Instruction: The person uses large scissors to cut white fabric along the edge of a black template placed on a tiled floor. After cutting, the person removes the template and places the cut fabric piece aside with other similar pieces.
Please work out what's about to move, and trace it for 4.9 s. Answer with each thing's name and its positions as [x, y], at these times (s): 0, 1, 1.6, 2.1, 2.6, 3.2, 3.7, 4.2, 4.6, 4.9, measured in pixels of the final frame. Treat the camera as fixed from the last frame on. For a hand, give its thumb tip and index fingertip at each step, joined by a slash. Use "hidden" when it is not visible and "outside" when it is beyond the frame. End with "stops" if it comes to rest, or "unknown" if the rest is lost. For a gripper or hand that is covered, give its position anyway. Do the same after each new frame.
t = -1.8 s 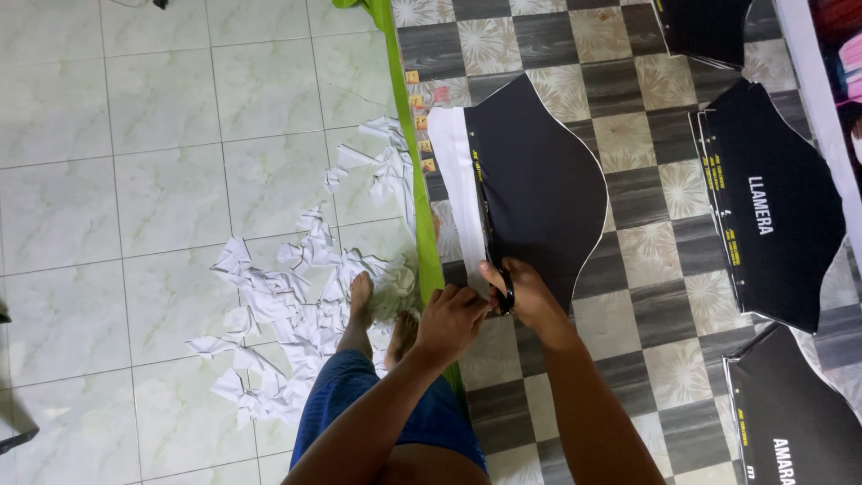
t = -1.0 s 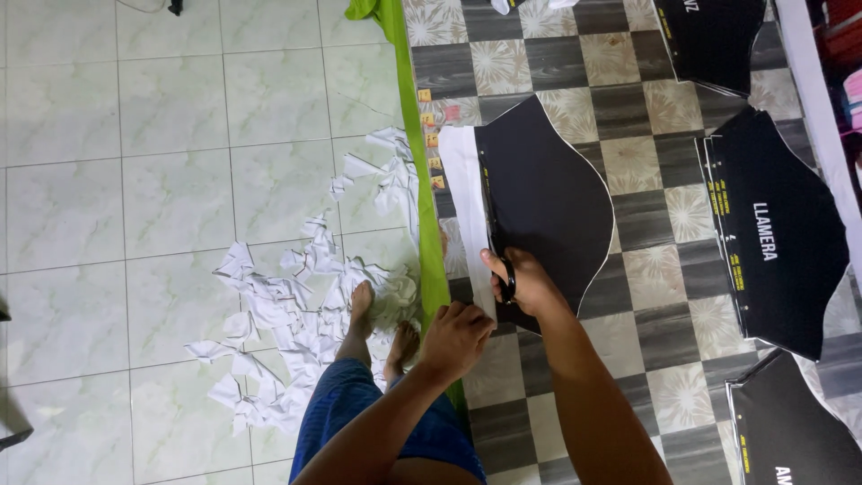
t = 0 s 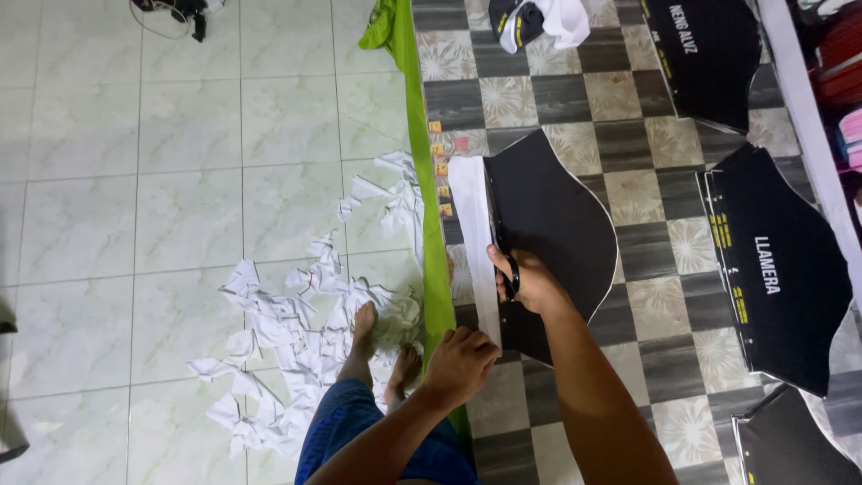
large black scissors: [504, 248] [507, 301] outside outside stops
plain black sleeve piece: [551, 242] [551, 242] [558, 239] [544, 246] [561, 319] outside outside outside outside outside
white fabric strip: [475, 249] [466, 297] [476, 316] stops
left hand: [489, 358]/[493, 357] [474, 334]/[470, 339] [493, 174]/[495, 169] [471, 181]/[472, 173] [517, 189]/[521, 184] [806, 402]/[797, 393] [774, 418]/[766, 407] [724, 419]/[731, 404] [722, 423]/[738, 405] [713, 428]/[732, 417]
right hand: [488, 247]/[497, 267] [513, 293]/[512, 312] [545, 475]/outside [487, 343]/[490, 358] [532, 447]/[535, 459] outside outside outside outside outside

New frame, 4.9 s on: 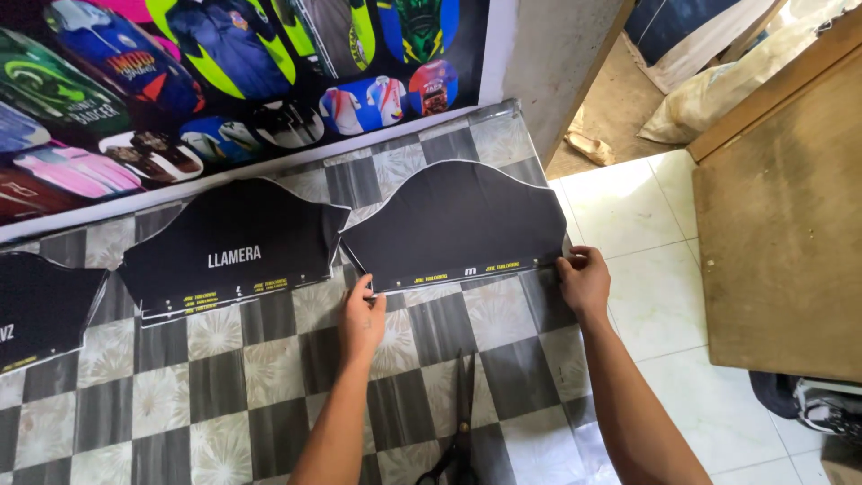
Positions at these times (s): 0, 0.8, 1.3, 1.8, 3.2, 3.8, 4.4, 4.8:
plain black sleeve piece: [455, 226] [457, 220] [451, 228] [453, 214] [250, 400] [260, 378] [236, 396] [236, 396]
left hand: [381, 295]/[370, 277] [370, 256]/[371, 254] [381, 289]/[382, 282] [369, 263]/[372, 258] [91, 440]/[83, 435] [179, 450]/[161, 436] [369, 309]/[370, 302] [378, 300]/[378, 288]
right hand: [555, 260]/[567, 250] [538, 266]/[551, 247] [541, 267]/[546, 253] [547, 241]/[549, 235] [365, 372]/[367, 364] [348, 408]/[363, 381] [523, 281]/[524, 264] [532, 277]/[535, 263]

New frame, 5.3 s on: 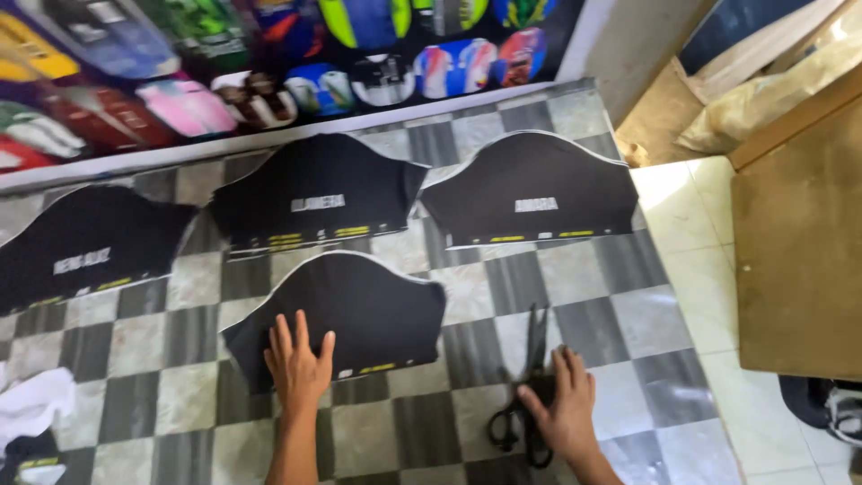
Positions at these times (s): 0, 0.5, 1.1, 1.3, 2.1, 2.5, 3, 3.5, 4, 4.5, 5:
plain black sleeve piece: [339, 321] [331, 327] [289, 335] [245, 343] [141, 355] [115, 359] [131, 352] [121, 355] stops
white fabric with black sleeve print: [32, 420] [32, 420] [32, 420] [32, 420] outside outside outside outside [227, 429] [347, 414] [340, 412]
left hand: [332, 337]/[299, 314] [269, 375]/[244, 348] [248, 349]/[229, 319] [168, 359]/[144, 335] outside [7, 387]/outside [22, 359]/[23, 351] outside outside/[127, 477] [270, 463]/[266, 434] [269, 482]/[263, 478]
right hand: [523, 389]/[553, 351] [471, 453]/[488, 427] [364, 391]/[377, 359] [332, 401]/[345, 371] [41, 387]/[60, 347] [134, 365]/[153, 332] [169, 365]/[197, 330] outside [295, 455]/[299, 433] [407, 455]/[412, 434] [410, 441]/[413, 413]

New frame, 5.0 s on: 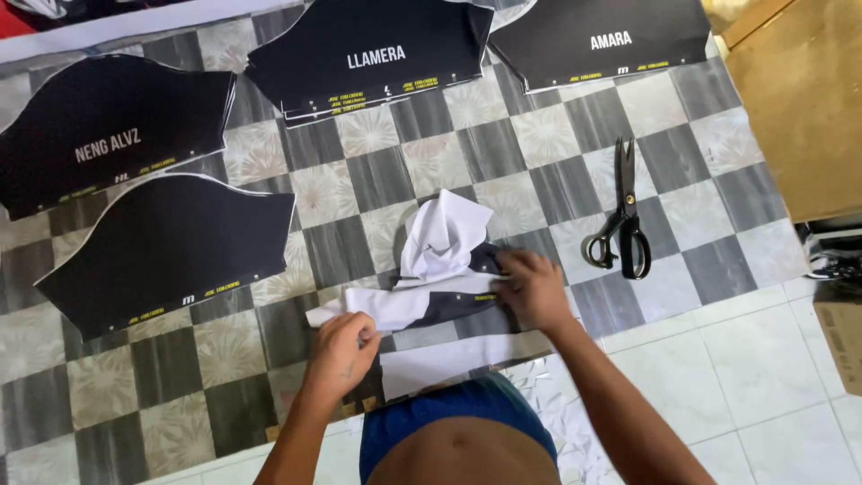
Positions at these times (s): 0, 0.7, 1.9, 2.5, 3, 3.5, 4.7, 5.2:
large black scissors: [624, 216] [624, 216] [624, 216] [650, 213] [719, 210] [731, 206] stops
white fabric with black sleeve print: [431, 269] [523, 299] [481, 259] [488, 241] [586, 228] [534, 236] [487, 250] [501, 267]
left hand: [378, 338]/[373, 333] [357, 348]/[349, 345] [380, 278]/[372, 254] [464, 231]/[454, 202] [632, 271]/[644, 254] [571, 289]/[574, 281] [373, 318]/[363, 298] [371, 242]/[359, 225]
right hand: [505, 285]/[506, 258] [663, 283]/[678, 272] [653, 258]/[676, 270] [650, 230]/[684, 232] [722, 202]/[741, 217] [577, 191]/[572, 186] [629, 251]/[640, 228] [607, 194]/[623, 171]

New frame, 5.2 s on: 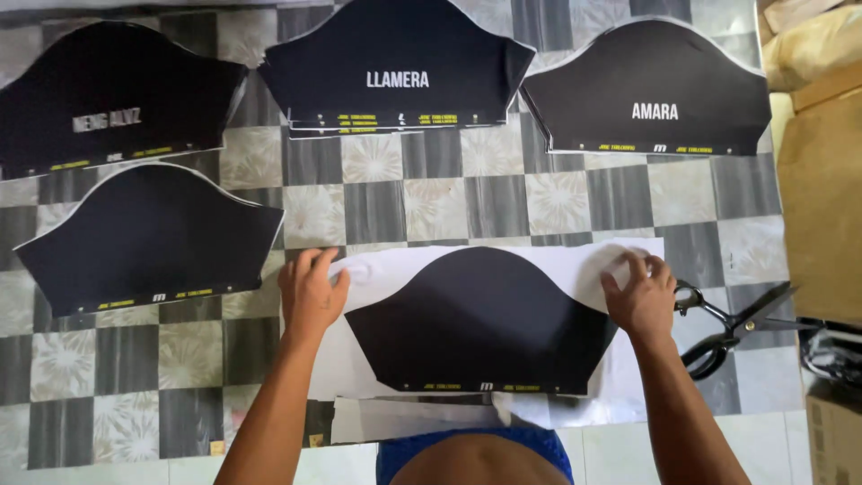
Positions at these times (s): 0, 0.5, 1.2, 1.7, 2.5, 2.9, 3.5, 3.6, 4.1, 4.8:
large black scissors: [729, 327] [729, 327] [727, 336] [621, 432] [586, 477] [580, 456] [579, 454] [578, 453] [576, 448] [560, 440]
white fabric with black sleeve print: [478, 323] [476, 292] [458, 287] [458, 287] [458, 287] [457, 288] [447, 278] stops
left hand: [346, 277]/[337, 258] [351, 233]/[340, 216] [353, 297]/[323, 266] [612, 411]/[621, 395] [558, 391]/[559, 370] [467, 359]/[465, 334] [328, 343]/[313, 319] [328, 343]/[312, 319] [327, 342]/[311, 317] [335, 352]/[309, 318]
right hand: [603, 279]/[626, 259] [598, 249]/[628, 227] [727, 356]/[754, 351] [619, 464]/[636, 436] outside [566, 480]/outside [561, 473]/outside [560, 473]/outside [558, 469]/outside [545, 452]/[543, 479]

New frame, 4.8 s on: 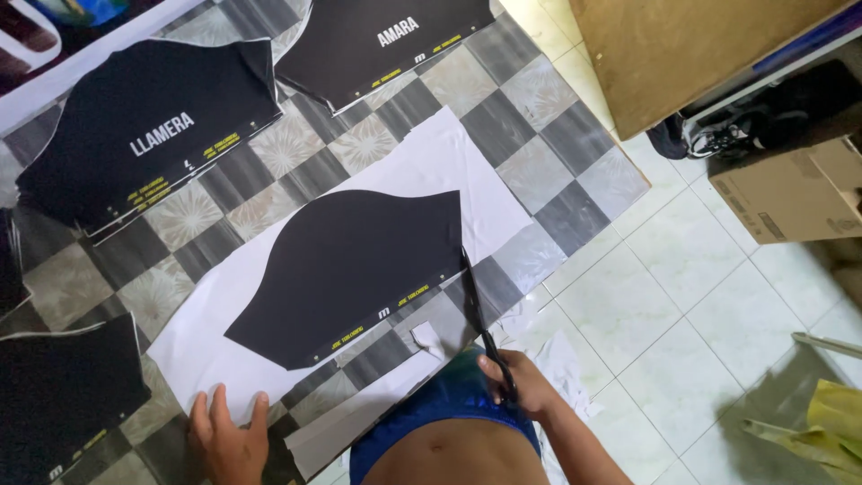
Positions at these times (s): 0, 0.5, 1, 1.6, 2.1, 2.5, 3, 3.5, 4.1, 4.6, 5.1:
large black scissors: [486, 337] [463, 334] [459, 318] [463, 299] [467, 276] [468, 259] [527, 210] [522, 175] [514, 160] [512, 163] [507, 169]
left hand: [262, 398]/[221, 386] [262, 397]/[219, 388] [262, 396]/[219, 389] [262, 394]/[219, 388] [263, 393]/[221, 387] [261, 393]/[220, 387] [357, 321]/[315, 316] [442, 265]/[398, 267] stops
right hand: [478, 354]/[496, 377] [447, 351]/[459, 374] [444, 333]/[453, 365] [448, 311]/[462, 340] [452, 288]/[463, 316] [455, 270]/[472, 298] [543, 229]/[560, 234] [543, 189]/[560, 183] [537, 170]/[549, 159] [538, 176]/[550, 164] [528, 185]/[542, 174]

